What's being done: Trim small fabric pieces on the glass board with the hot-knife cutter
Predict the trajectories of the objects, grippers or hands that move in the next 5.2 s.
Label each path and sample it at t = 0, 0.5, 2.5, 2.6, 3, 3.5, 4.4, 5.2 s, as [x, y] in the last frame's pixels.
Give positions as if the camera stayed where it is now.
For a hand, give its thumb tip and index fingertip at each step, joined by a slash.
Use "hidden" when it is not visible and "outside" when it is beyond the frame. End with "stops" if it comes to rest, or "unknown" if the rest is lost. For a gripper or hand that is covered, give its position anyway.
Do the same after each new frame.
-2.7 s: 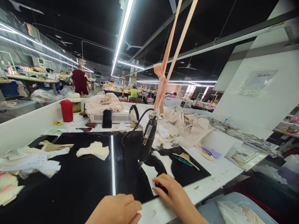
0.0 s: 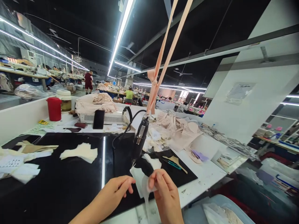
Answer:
sheer mesh fabric piece: [144, 185] [122, 209] [96, 200] [97, 200] [101, 199] [103, 200] [104, 194] [104, 194]
sheer mesh fabric piece: hidden hidden hidden hidden hidden hidden [147, 157] [163, 158]
left hand: [133, 179]/[137, 186] [122, 196]/[117, 200] [95, 194]/[93, 205] [94, 200]/[92, 208] [95, 204]/[97, 202] [92, 210]/[93, 211] [88, 201]/[97, 188] [89, 198]/[97, 191]
right hand: [158, 172]/[152, 181] [132, 193]/[129, 186] unknown

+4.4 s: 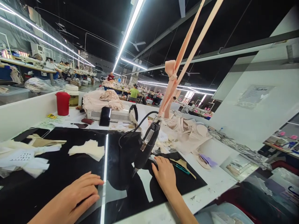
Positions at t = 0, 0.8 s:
sheer mesh fabric piece: [153, 158] [170, 160]
right hand: [154, 163]/[153, 159] [173, 150]/[171, 150]

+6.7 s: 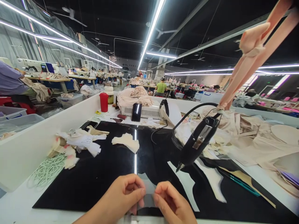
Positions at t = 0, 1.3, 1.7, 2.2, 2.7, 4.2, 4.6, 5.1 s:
black hot-knife cutter: [199, 141] [199, 141] [199, 141] [199, 141] [199, 141] [169, 142] [168, 144] [164, 142]
sheer mesh fabric piece: [146, 183] [144, 184] [144, 184] [145, 182] [152, 190] stops
sheer mesh fabric piece: [149, 198] [144, 186] [144, 186] [146, 184] [153, 191] stops
left hand: [149, 191]/[143, 195] [136, 189]/[135, 192] [138, 183]/[137, 190] [152, 196]/[150, 186] [155, 204]/[150, 192] [154, 209]/[146, 196] stops
right hand: [154, 192]/[154, 198] [152, 184]/[148, 185] stops

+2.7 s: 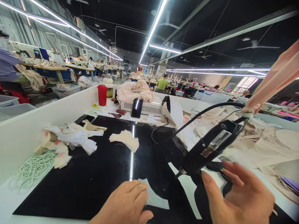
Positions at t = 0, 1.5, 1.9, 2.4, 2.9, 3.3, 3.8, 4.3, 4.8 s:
black hot-knife cutter: [210, 147] [178, 148] [177, 150] [172, 148] [203, 160] [216, 171] [215, 176] [220, 175] [231, 185]
sheer mesh fabric piece: [152, 196] [154, 195] [153, 196] [152, 195] [153, 195] [154, 197] [159, 200] stops
sheer mesh fabric piece: [153, 197] [154, 197] [153, 197] [152, 196] [154, 196] [154, 198] [158, 200] stops
left hand: [156, 213]/[149, 197] [154, 219]/[144, 200] [154, 218]/[146, 198] [154, 218]/[146, 200] [155, 221]/[152, 198] [152, 215]/[153, 199] [159, 218]/[156, 199] [163, 221]/[161, 206] outside/[164, 208]

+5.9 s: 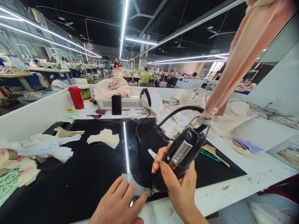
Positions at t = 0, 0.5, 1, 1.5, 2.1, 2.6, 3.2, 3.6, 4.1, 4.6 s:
black hot-knife cutter: [179, 159] [168, 149] [146, 146] [130, 146] [129, 149] [123, 148] [124, 148] [129, 150] [125, 152] [148, 141]
sheer mesh fabric piece: [137, 187] [134, 178] [123, 180] [120, 186] [117, 189] [114, 189] [114, 189] [111, 191] [114, 190] [123, 185]
sheer mesh fabric piece: [137, 188] [135, 179] [123, 180] [120, 186] [117, 189] [114, 189] [114, 189] [111, 191] [114, 190] [123, 185]
left hand: [149, 217]/[147, 192] [145, 209]/[143, 184] [108, 195]/[114, 179] [107, 191]/[108, 192] [102, 197]/[109, 190] [104, 201]/[108, 194] [104, 201]/[109, 193] [98, 198]/[106, 194] [99, 199]/[109, 193] [112, 194]/[122, 178]
right hand: [161, 158]/[167, 151] [149, 152]/[159, 142] [129, 148]/[138, 141] [113, 150]/[124, 141] [112, 155]/[122, 146] [106, 155]/[117, 144] [108, 153]/[117, 143] [111, 155]/[122, 142] [109, 155]/[119, 144] [133, 141]/[143, 134]

